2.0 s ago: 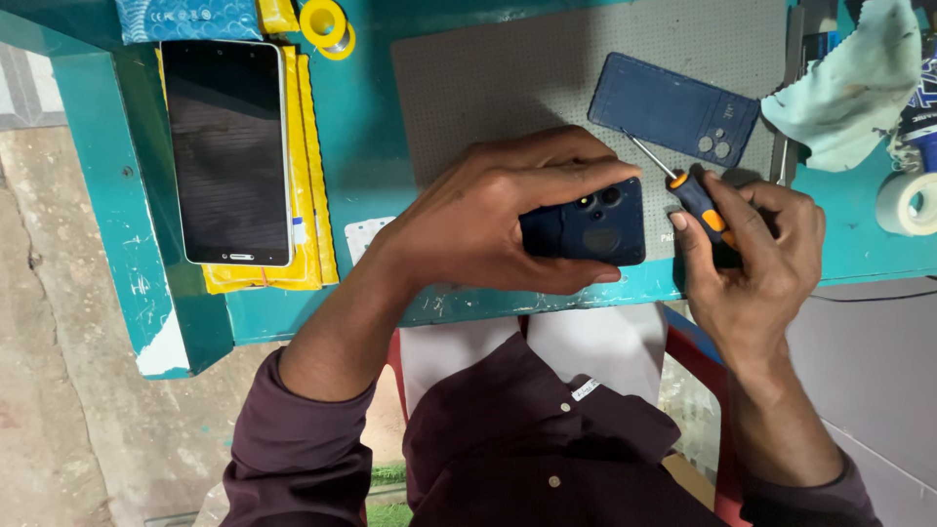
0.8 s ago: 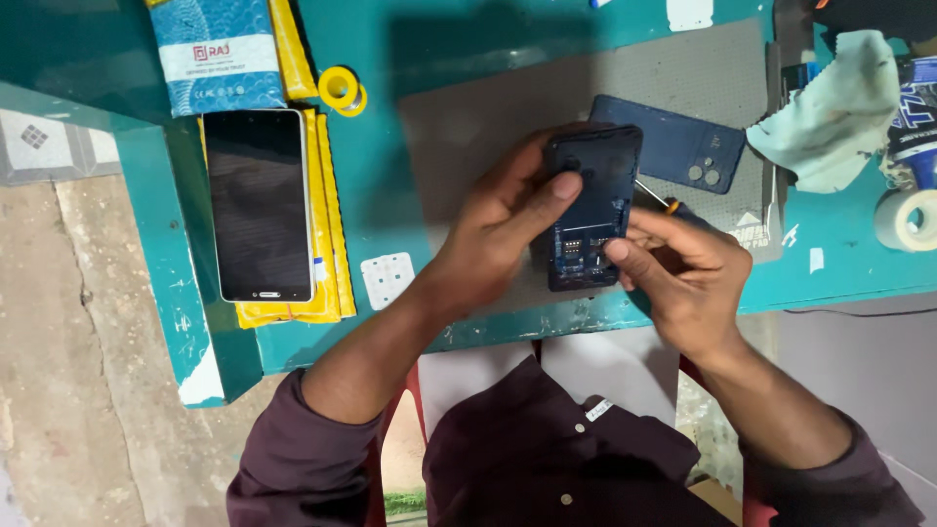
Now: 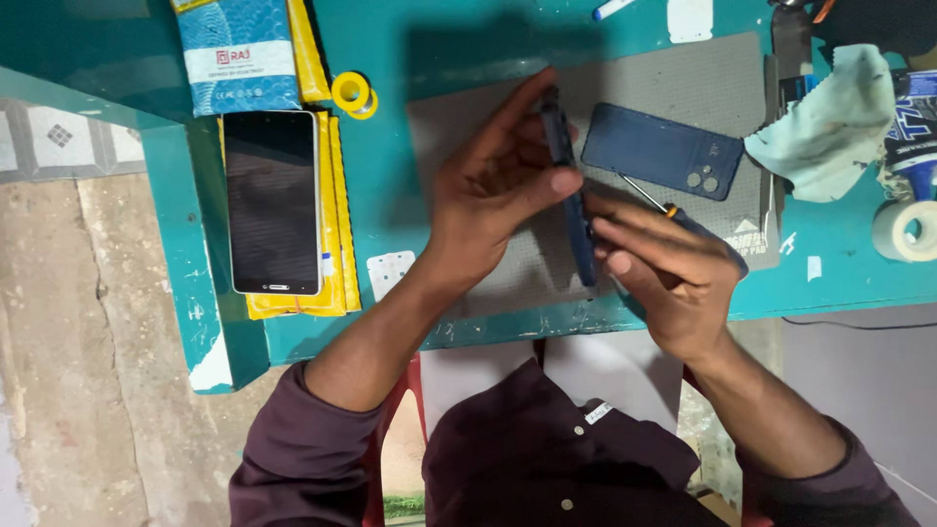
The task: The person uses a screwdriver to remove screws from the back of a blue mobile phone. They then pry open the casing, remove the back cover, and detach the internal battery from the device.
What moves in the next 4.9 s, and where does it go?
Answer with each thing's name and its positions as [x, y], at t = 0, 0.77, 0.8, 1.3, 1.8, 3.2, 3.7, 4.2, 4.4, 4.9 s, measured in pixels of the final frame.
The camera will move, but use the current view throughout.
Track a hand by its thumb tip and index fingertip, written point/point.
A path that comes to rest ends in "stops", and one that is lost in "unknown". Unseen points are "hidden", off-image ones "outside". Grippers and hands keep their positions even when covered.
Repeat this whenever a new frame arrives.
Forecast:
dark blue mobile phone body: [570, 187] [564, 183] [562, 183] [564, 190] [596, 224] [616, 238] [628, 250] [632, 260] [631, 263] [637, 286]
left hand: [572, 185]/[543, 89] [566, 172]/[513, 89] [568, 174]/[513, 90] [588, 198]/[522, 101] [626, 258]/[593, 146] [615, 277]/[618, 172] [624, 286]/[636, 193] [622, 290]/[629, 213] [620, 289]/[633, 218] [604, 270]/[661, 263]
right hand: [610, 254]/[606, 224] [607, 254]/[605, 229] [609, 254]/[605, 229] [597, 258]/[599, 234] [615, 260]/[627, 228] [641, 256]/[652, 250] [665, 259]/[681, 226] [672, 275]/[686, 246] [670, 281]/[681, 249] [674, 313]/[677, 287]

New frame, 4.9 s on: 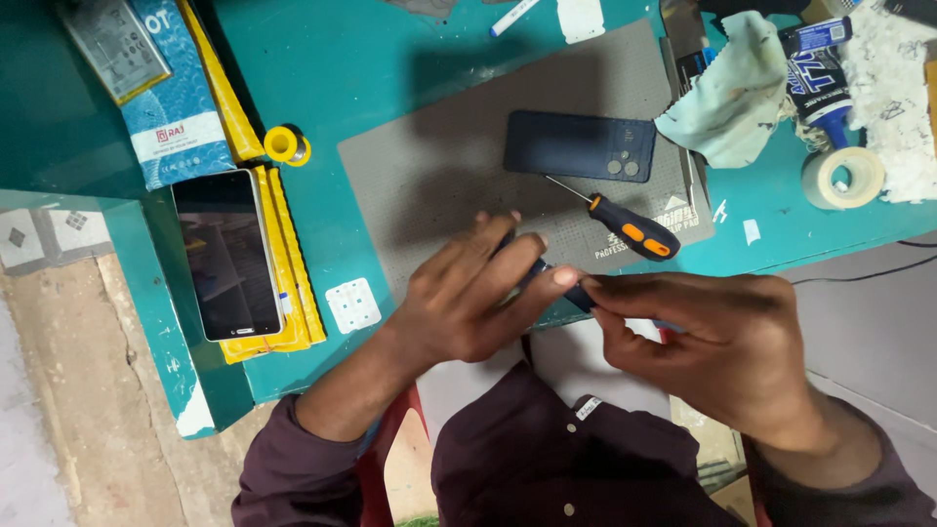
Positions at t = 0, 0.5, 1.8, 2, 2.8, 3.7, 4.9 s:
dark blue mobile phone body: [564, 287] [529, 249] [512, 239] [506, 236] [511, 229] [514, 210] [519, 253]
left hand: [540, 275]/[572, 263] [545, 321]/[516, 156] [463, 248]/[542, 183] [456, 243]/[527, 178] [467, 245]/[525, 182] [484, 206]/[506, 135] [541, 308]/[502, 197]
right hand: [605, 308]/[599, 282] [566, 306]/[570, 258] [561, 303]/[573, 269] [537, 340]/[544, 292] [525, 335]/[541, 299] [548, 297]/[548, 260] [560, 303]/[547, 269]

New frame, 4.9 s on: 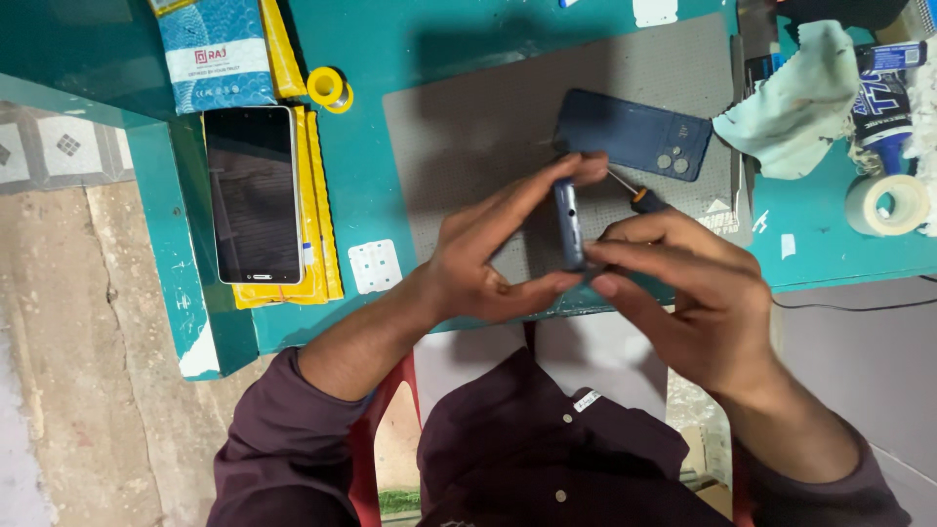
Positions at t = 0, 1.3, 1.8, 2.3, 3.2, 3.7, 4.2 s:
dark blue mobile phone body: [570, 225] [571, 221] [575, 221] [582, 227] [595, 237] [604, 252] [616, 256]
left hand: [583, 285]/[568, 161] [573, 277]/[565, 164] [571, 223]/[557, 140] [584, 242]/[562, 156] [609, 292]/[591, 177] [621, 290]/[605, 199] [609, 265]/[604, 204]
right hand: [600, 283]/[595, 245] [593, 275]/[598, 254] [598, 266]/[600, 225] [612, 262]/[616, 239] [624, 260]/[637, 238] [639, 263]/[653, 224] [662, 288]/[665, 241]

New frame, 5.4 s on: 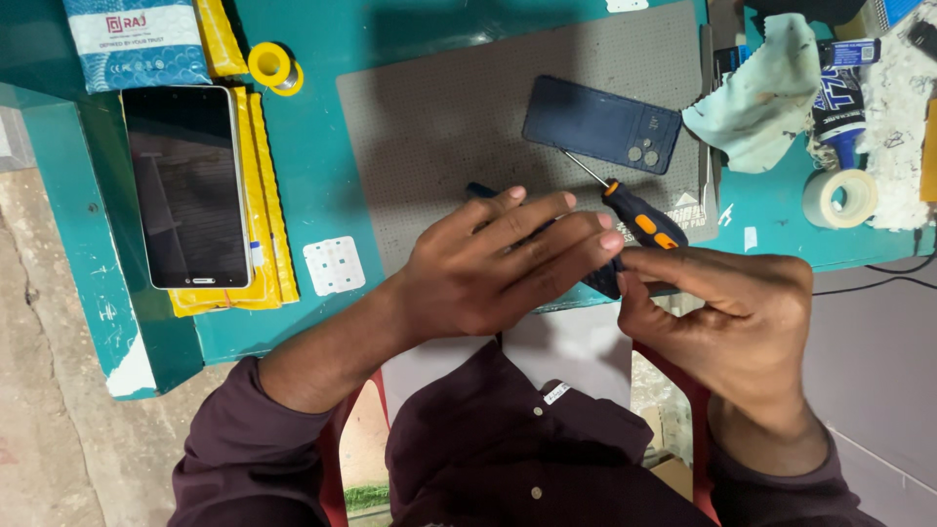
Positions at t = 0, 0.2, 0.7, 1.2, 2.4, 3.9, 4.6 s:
dark blue mobile phone body: [589, 269] [588, 272] [591, 270] [573, 241] [524, 191] [463, 132] [399, 141]
left hand: [567, 261]/[612, 233] [570, 266]/[613, 238] [587, 290]/[606, 232] [584, 278]/[572, 196] [551, 234]/[495, 128] [462, 115]/[410, 30] [328, 81]/[406, 38]
right hand: [630, 276]/[627, 248] [630, 272]/[634, 261] [628, 264]/[633, 246] [613, 284]/[626, 234] [552, 224]/[568, 176] [513, 217]/[506, 162] [589, 235]/[625, 203]

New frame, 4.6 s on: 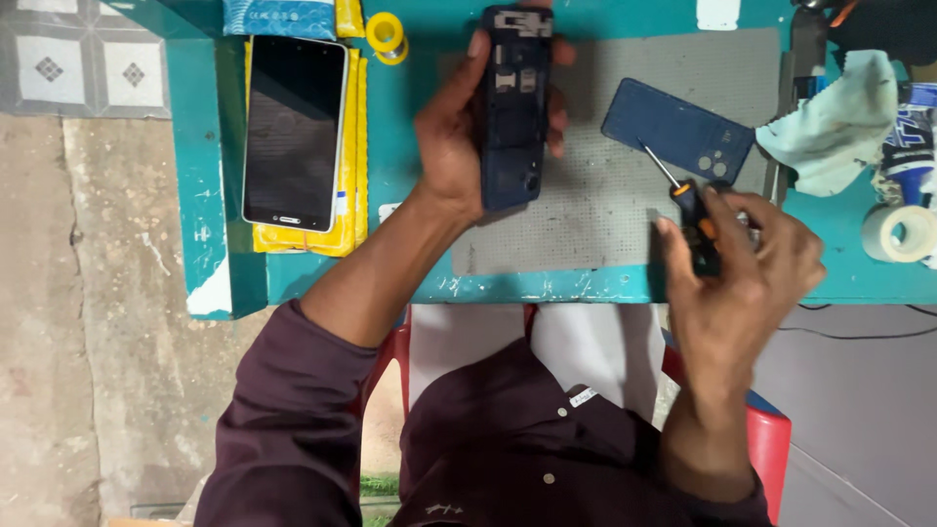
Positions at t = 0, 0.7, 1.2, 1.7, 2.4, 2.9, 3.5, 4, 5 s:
dark blue mobile phone body: [514, 110] [543, 132] [547, 131] [555, 132] [559, 136] [556, 134] [554, 135] [550, 146] [554, 146]
black and orange screwdriver: [690, 205] [576, 294] [592, 289] [600, 282] [619, 262] [615, 253] [611, 254] [620, 257] [614, 246]
left hand: [470, 42]/[541, 17] [522, 57]/[601, 46] [542, 67]/[602, 48] [566, 73]/[603, 66] [573, 67]/[594, 67] [568, 65]/[591, 72] [571, 63]/[584, 76] [567, 68]/[583, 84] [569, 71]/[584, 113]
right hand: [662, 228]/[708, 199] [574, 304]/[592, 279] [589, 298]/[607, 271] [598, 292]/[611, 270] [604, 273]/[602, 235] [598, 265]/[600, 221] [605, 244]/[592, 237] [616, 265]/[609, 229] [609, 235]/[613, 219]

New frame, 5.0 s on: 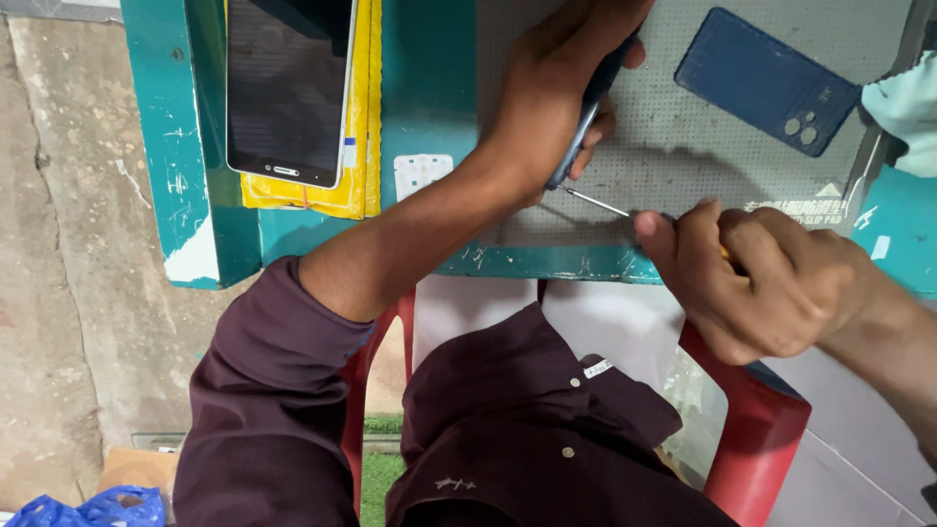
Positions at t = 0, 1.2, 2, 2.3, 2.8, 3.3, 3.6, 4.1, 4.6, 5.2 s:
dark blue mobile phone body: [596, 95] [598, 103] [589, 100] [588, 105] [587, 109] [593, 111] [597, 106] [605, 107] [602, 115] [605, 122]
black and orange screwdriver: [656, 224] [650, 232] [673, 225] [653, 250] [653, 233] [661, 225] [661, 239] [674, 235] [667, 248] [662, 241]
left hand: outside/[636, 54] [636, 3]/[627, 78] [611, 12]/[613, 68] [611, 13]/[619, 67] [618, 14]/[616, 71] [623, 21]/[618, 76] [616, 16]/[624, 68] [639, 11]/[633, 78] [624, 26]/[631, 83] [626, 41]/[630, 100]
right hand: [653, 212]/[661, 192] [672, 230]/[646, 204] [666, 223]/[702, 159] [644, 273]/[638, 219] [650, 239]/[638, 203] [660, 215]/[668, 189] [664, 256]/[652, 196] [668, 251]/[659, 205] [671, 252]/[662, 210] [650, 228]/[650, 215]

